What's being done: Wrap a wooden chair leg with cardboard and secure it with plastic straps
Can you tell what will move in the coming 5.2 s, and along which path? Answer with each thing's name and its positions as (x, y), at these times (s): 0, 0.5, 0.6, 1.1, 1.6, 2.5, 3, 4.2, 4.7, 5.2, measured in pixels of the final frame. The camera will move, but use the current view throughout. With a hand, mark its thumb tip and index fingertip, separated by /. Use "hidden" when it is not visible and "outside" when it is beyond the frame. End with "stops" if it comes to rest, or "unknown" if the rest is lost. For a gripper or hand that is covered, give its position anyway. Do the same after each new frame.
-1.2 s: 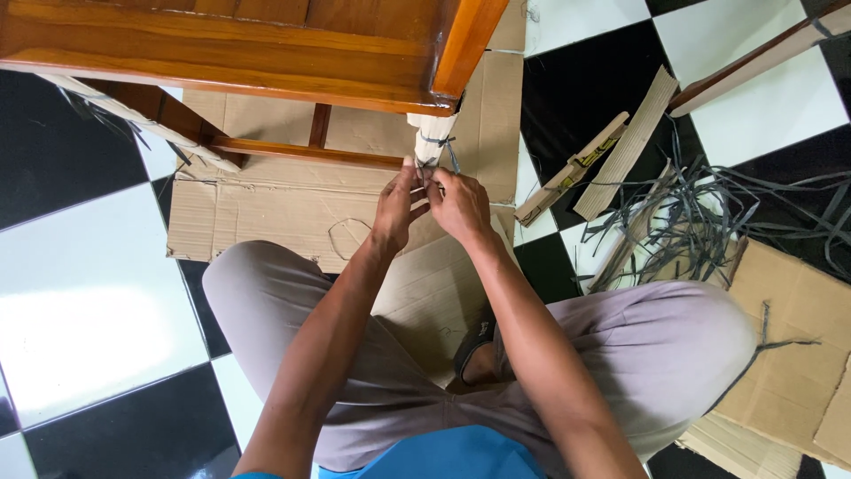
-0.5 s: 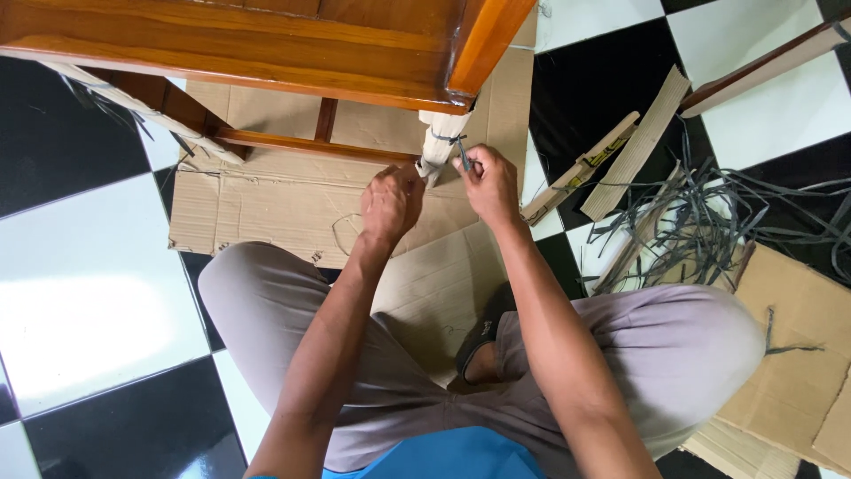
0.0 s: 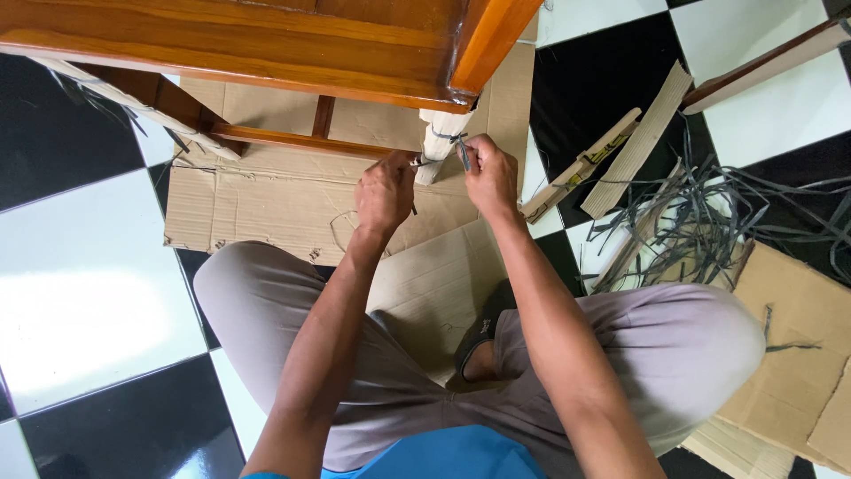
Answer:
dark gray plastic strap: (425, 161) (440, 167) (441, 167) (443, 164) (441, 168) (437, 168) (438, 162) stops
left hand: (413, 171)/(415, 173) (442, 182)/(444, 178) (444, 183)/(446, 179) (450, 187)/(448, 183) (437, 191)/(439, 188) (434, 168)/(436, 169) (436, 167)/(434, 169) (438, 175)/(432, 173) stops
right hand: (465, 149)/(463, 152) (446, 191)/(444, 194) (442, 194)/(440, 196) (446, 174)/(450, 171) (450, 178)/(442, 173) (447, 179)/(445, 171) (448, 173)/(443, 166) (448, 174)/(442, 166) (451, 160)/(468, 151) (461, 151)/(473, 145)

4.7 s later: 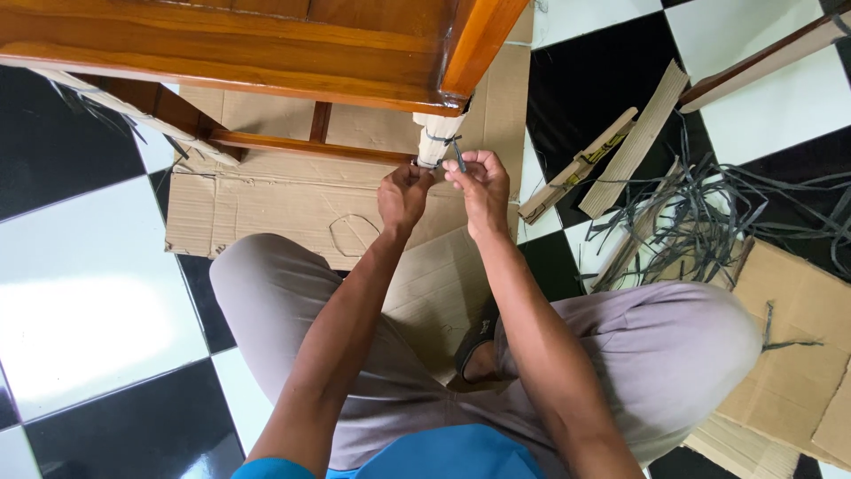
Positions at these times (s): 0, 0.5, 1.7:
left hand: (431, 178)/(428, 179) (432, 180)/(430, 180) (493, 217)/(494, 214)
right hand: (447, 165)/(463, 157) (456, 156)/(468, 150) (573, 206)/(571, 204)

